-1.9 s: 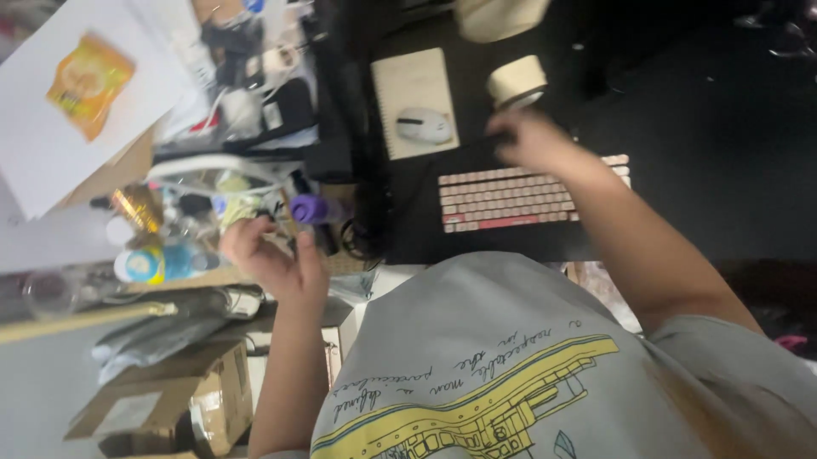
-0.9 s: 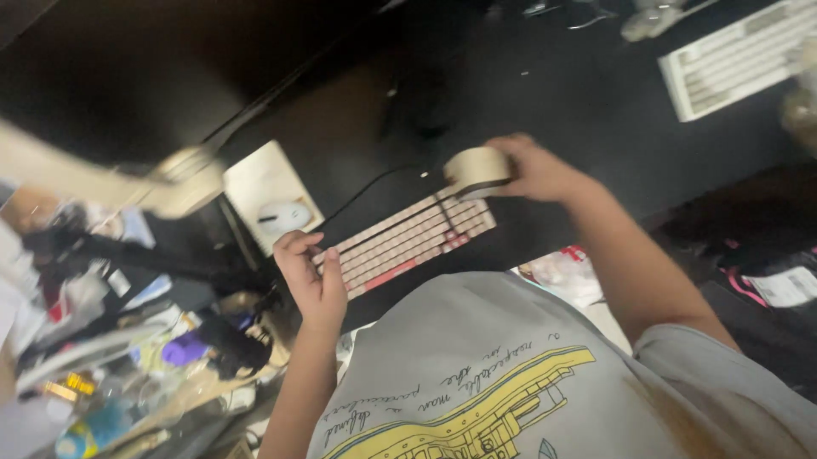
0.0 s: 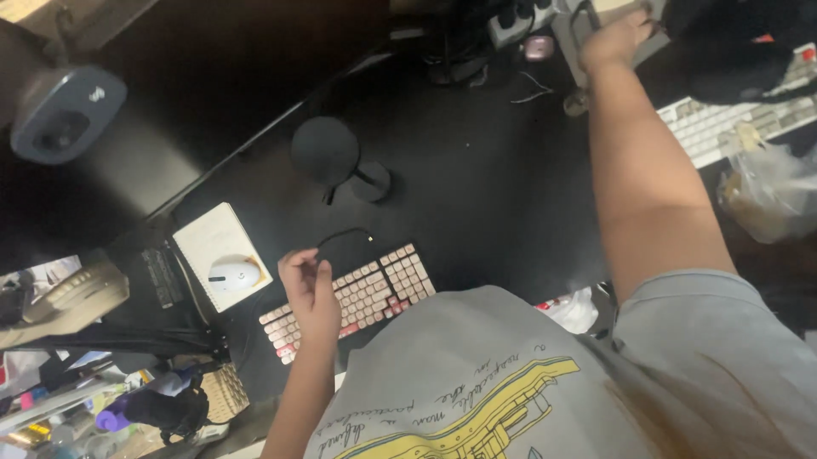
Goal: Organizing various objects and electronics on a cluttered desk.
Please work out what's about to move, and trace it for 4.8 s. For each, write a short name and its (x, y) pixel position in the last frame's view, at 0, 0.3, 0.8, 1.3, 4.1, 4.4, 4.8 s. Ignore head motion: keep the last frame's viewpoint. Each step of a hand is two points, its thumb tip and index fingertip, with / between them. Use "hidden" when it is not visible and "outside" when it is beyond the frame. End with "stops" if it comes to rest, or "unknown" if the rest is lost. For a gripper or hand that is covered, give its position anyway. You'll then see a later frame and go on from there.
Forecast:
small shiny pink case: (537, 48) (537, 48) (537, 48) (537, 48) (537, 48) (537, 48) (522, 63)
left hand: (326, 265)/(317, 253) (324, 263)/(314, 253) (329, 260)/(320, 249) (334, 255)/(327, 247) (336, 279)/(336, 275) (339, 273)/(339, 268) (340, 274)/(340, 269)
right hand: (625, 8)/(649, 9) (611, 16)/(631, 3) (504, 104)/(507, 88) (517, 22)/(513, 27) unknown

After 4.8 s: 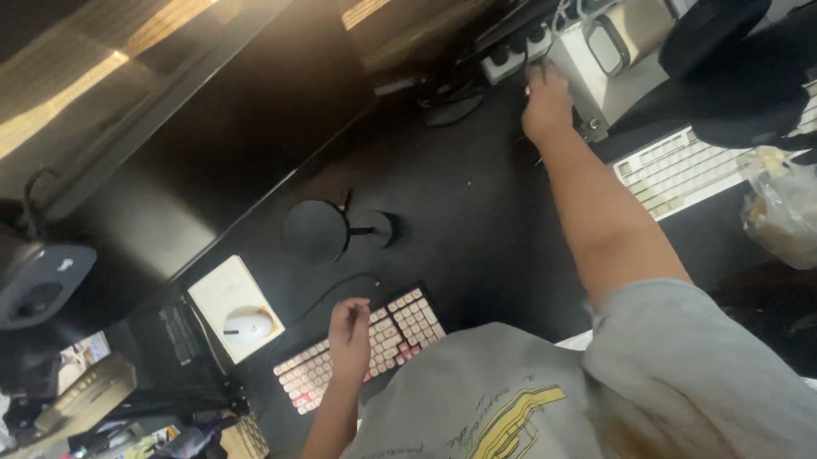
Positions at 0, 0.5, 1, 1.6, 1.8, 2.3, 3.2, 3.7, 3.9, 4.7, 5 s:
small shiny pink case: (522, 105) (520, 107) (561, 101) (609, 95) stops
metal cuticle nippers: (537, 145) (537, 145) (537, 145) (537, 145) (537, 145) (526, 143) (417, 210) outside outside hidden hidden
left hand: (365, 310)/(365, 305) (364, 306)/(366, 301) (362, 304)/(364, 298) (365, 307)/(366, 302) (365, 307)/(367, 302) (364, 308)/(367, 305) (373, 301)/(374, 295) (256, 433)/(260, 410) outside outside outside
right hand: (534, 98)/(529, 66) (516, 125)/(523, 95) (576, 95)/(587, 81) (567, 141)/(566, 124) (524, 171)/(525, 142) (508, 170)/(527, 149) (467, 226)/(461, 192) (301, 427)/(260, 415) outside outside/(239, 449) (284, 444)/(272, 423)

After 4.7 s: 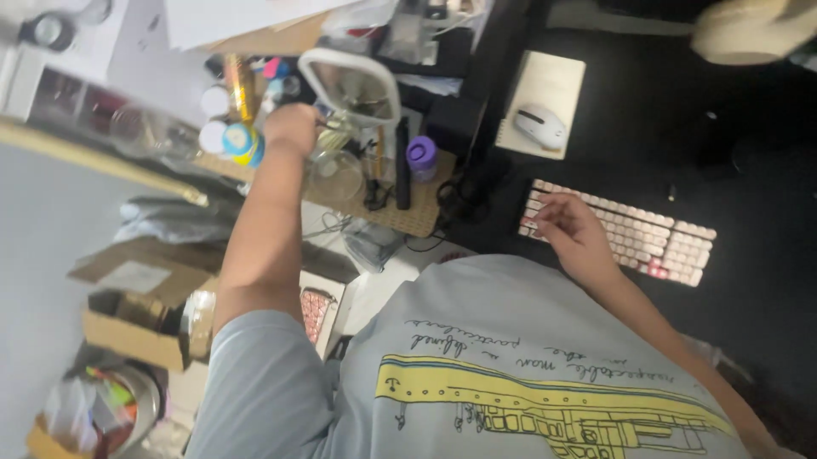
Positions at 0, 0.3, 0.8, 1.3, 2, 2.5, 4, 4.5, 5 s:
black keyboard cable: hidden hidden hidden (661, 198) (660, 215) (686, 214) (663, 219) (668, 232) (668, 232)
left hand: (320, 128)/(322, 122) (317, 120)/(317, 115) (500, 253)/(504, 250) (623, 306)/(666, 237) (620, 303)/(680, 243) (614, 295)/(680, 254) (605, 297)/(670, 254) (604, 301)/(666, 253) (610, 301)/(664, 253)
right hand: (542, 225)/(540, 202) (549, 235)/(556, 211) (653, 259)/(652, 251) (694, 224)/(710, 214) (696, 243)/(698, 236) (716, 251)/(710, 241) (686, 249)/(688, 247) (784, 179)/outside outside

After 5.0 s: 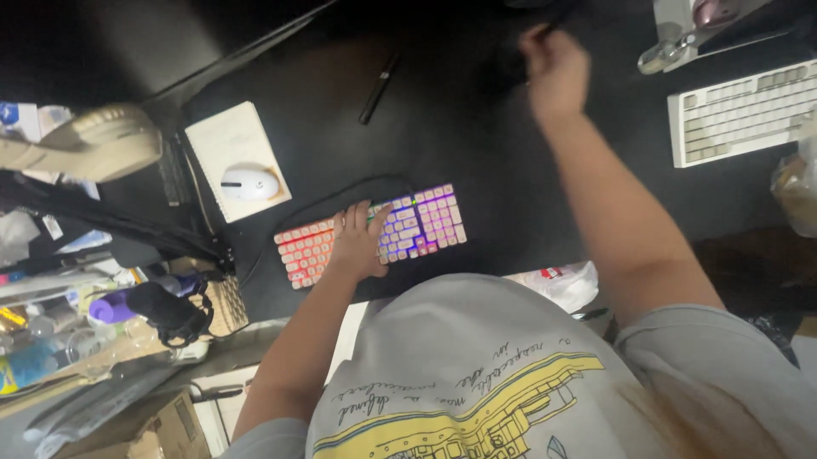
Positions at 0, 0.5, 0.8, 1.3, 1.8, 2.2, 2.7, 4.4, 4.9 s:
black stand with round top: (526, 48) (622, 22) (643, 17) stops
clear plastic bag with food: (797, 185) (797, 185) (797, 185) (789, 176) (780, 171) (646, 171) (504, 201) (580, 217) (580, 217)
left hand: (383, 269)/(387, 205) (384, 269)/(391, 202) (384, 273)/(390, 204) (495, 228)/(500, 162) (498, 214)/(496, 168) (555, 207)/(558, 153) (515, 191)/(528, 173) (628, 256)/(645, 192) (633, 260)/(636, 176)
right hand: (535, 44)/(532, 47) (614, 20)/(617, 14) (609, 49)/(642, 26) outside outside (744, 165)/(741, 155) (624, 225)/(635, 186) (641, 320)/(642, 317) unknown

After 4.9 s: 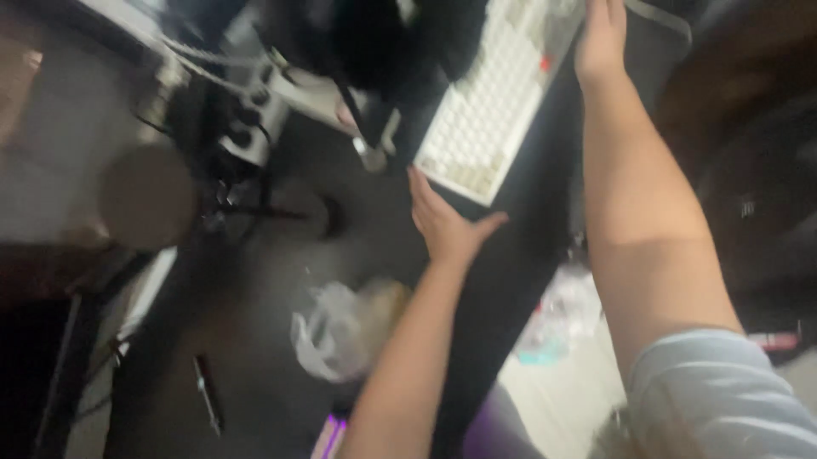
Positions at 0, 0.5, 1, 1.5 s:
white and grey keyboard: (495, 102) (472, 107) (490, 78) (500, 66)
left hand: (503, 217)/(414, 171) (487, 201)/(396, 181) (495, 169)/(420, 141) (489, 176)/(443, 143)

